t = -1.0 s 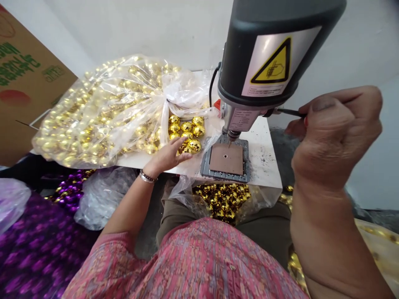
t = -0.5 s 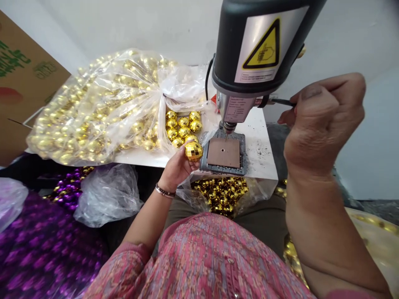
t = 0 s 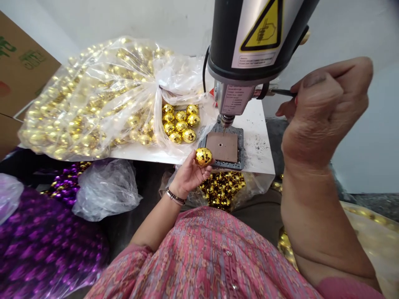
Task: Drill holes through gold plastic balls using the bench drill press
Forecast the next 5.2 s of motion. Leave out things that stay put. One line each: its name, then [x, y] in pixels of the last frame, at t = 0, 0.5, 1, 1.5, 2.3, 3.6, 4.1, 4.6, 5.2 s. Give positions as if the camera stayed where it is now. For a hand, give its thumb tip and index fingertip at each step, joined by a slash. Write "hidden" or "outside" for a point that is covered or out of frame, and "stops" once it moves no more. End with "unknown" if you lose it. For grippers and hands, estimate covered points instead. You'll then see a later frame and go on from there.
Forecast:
drill press lever with red knob: [286, 92] [284, 95] [286, 95] [287, 96] [284, 96] hidden hidden hidden [287, 106]
gold plastic ball: [203, 157] [201, 163] [115, 181] hidden hidden hidden hidden hidden hidden
gold plastic ball: [189, 135] [189, 135] [189, 135] [189, 135] [193, 136] [216, 136] [221, 140] stops
left hand: [196, 147]/[208, 153] [205, 171]/[198, 153] [121, 164]/[123, 166] [124, 137]/[129, 134] [196, 140]/[191, 132] [222, 143]/[218, 136] [223, 149]/[222, 131] [225, 148]/[223, 132] [225, 148]/[225, 134]
right hand: [322, 67]/[301, 90] [314, 79]/[307, 91] unknown

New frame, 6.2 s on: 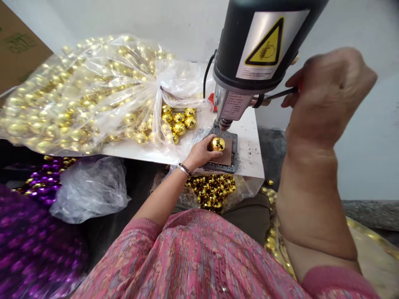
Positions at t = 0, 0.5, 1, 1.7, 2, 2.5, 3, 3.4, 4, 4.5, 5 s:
drill press lever with red knob: [282, 94] [285, 93] [284, 95] [283, 95] [282, 95] [284, 95] [287, 105] [277, 116] [268, 120] [284, 92] [282, 96]
gold plastic ball: [179, 128] [179, 128] [180, 126] [204, 143] [208, 145] [213, 143] [218, 143] [218, 143] [219, 143] [210, 184] hidden
gold plastic ball: [173, 138] [173, 138] [173, 138] [173, 138] [173, 138] [173, 138] [173, 138] [173, 138] [173, 138] [173, 138] [169, 128]
left hand: [220, 154]/[219, 140] [211, 178]/[215, 162] [184, 132]/[178, 127] [207, 144]/[208, 135] [210, 151]/[206, 139] [214, 151]/[216, 142] [219, 152]/[219, 138] [219, 153]/[219, 138] [220, 152]/[219, 142] [212, 194]/[216, 178] [175, 132]/[179, 129]
right hand: [314, 62]/[294, 88] [309, 59]/[300, 79] [303, 69]/[303, 87] [302, 66]/[298, 87] [302, 60]/[301, 85] [297, 60]/[300, 87] [287, 96]/[285, 111] [273, 118]/[271, 125] [267, 130]/[263, 132] [314, 50]/[309, 78] [312, 66]/[306, 87]

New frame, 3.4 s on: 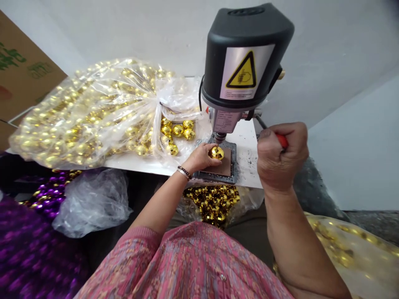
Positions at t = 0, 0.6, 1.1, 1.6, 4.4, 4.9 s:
drill press lever with red knob: [268, 130] [260, 132] [273, 107] [271, 110] [273, 96] [274, 125]
gold plastic ball: [217, 154] [218, 153] [210, 197] hidden hidden hidden
gold plastic ball: [171, 149] [171, 149] [171, 149] [168, 140] [217, 154] [217, 153]
left hand: [218, 163]/[218, 148] [219, 163]/[218, 152] [212, 208]/[216, 190] [174, 144]/[179, 141] [219, 162]/[216, 146] [218, 162]/[215, 146]
right hand: [264, 131]/[263, 138] [259, 143]/[257, 144] [295, 69]/[295, 94] [296, 83]/[292, 102] [302, 23]/[289, 62] [271, 125]/[273, 133]

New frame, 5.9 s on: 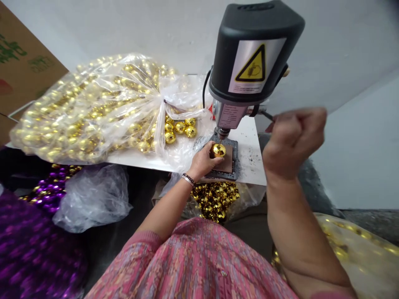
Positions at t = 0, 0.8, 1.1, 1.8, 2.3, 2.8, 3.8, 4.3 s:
drill press lever with red knob: [269, 116] [273, 110] [279, 109] [275, 98] [279, 90] [279, 93] [271, 126] [265, 130]
gold plastic ball: [190, 131] [190, 131] [190, 129] [209, 151] [211, 147] [215, 149] [218, 150] [220, 149]
left hand: [221, 158]/[218, 145] [188, 131]/[188, 128] [194, 128]/[190, 129] [212, 148]/[211, 148] [216, 150]/[211, 144] [220, 155]/[217, 149] [221, 158]/[221, 148] [222, 158]/[222, 150]
right hand: [288, 114]/[276, 122] [291, 90]/[289, 108] [291, 91]/[285, 109] [294, 51]/[293, 76] [299, 31]/[301, 61] [290, 29]/[301, 64] [268, 131]/[267, 133] [269, 139]/[261, 139]

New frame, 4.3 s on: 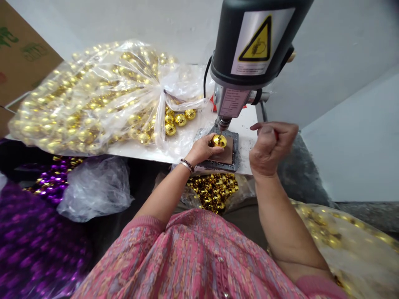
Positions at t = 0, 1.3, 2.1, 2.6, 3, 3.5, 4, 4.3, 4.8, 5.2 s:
drill press lever with red knob: [266, 119] [273, 97] hidden hidden hidden [274, 111] [269, 118] [269, 112] [276, 93] [277, 93]
gold plastic ball: [170, 130] [172, 131] [208, 138] [214, 140] [219, 142] [219, 141] [218, 142] [219, 143] hidden hidden
left hand: [222, 150]/[222, 142] [177, 130]/[174, 129] [215, 138]/[210, 136] [218, 144]/[215, 139] [222, 149]/[220, 139] [222, 149]/[220, 140] [222, 150]/[220, 141] [222, 149]/[220, 139] [211, 178]/[211, 162] [179, 119]/[179, 116]
right hand: [269, 127]/[262, 129] [290, 75]/[282, 94] unknown

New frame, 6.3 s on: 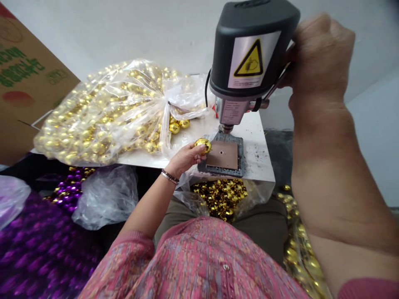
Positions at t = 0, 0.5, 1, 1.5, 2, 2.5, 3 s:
drill press lever with red knob: [277, 83] [276, 85] [275, 88] [275, 115] [271, 121] [268, 121] [273, 99]
gold plastic ball: [203, 146] [219, 147] [224, 147] [224, 148] [223, 148] [223, 148] [221, 197]
left hand: [209, 145]/[205, 147] [223, 151]/[219, 146] [228, 155]/[225, 147] [228, 155]/[226, 147] [228, 155]/[226, 147] [228, 155]/[225, 148] [225, 206]/[224, 193]

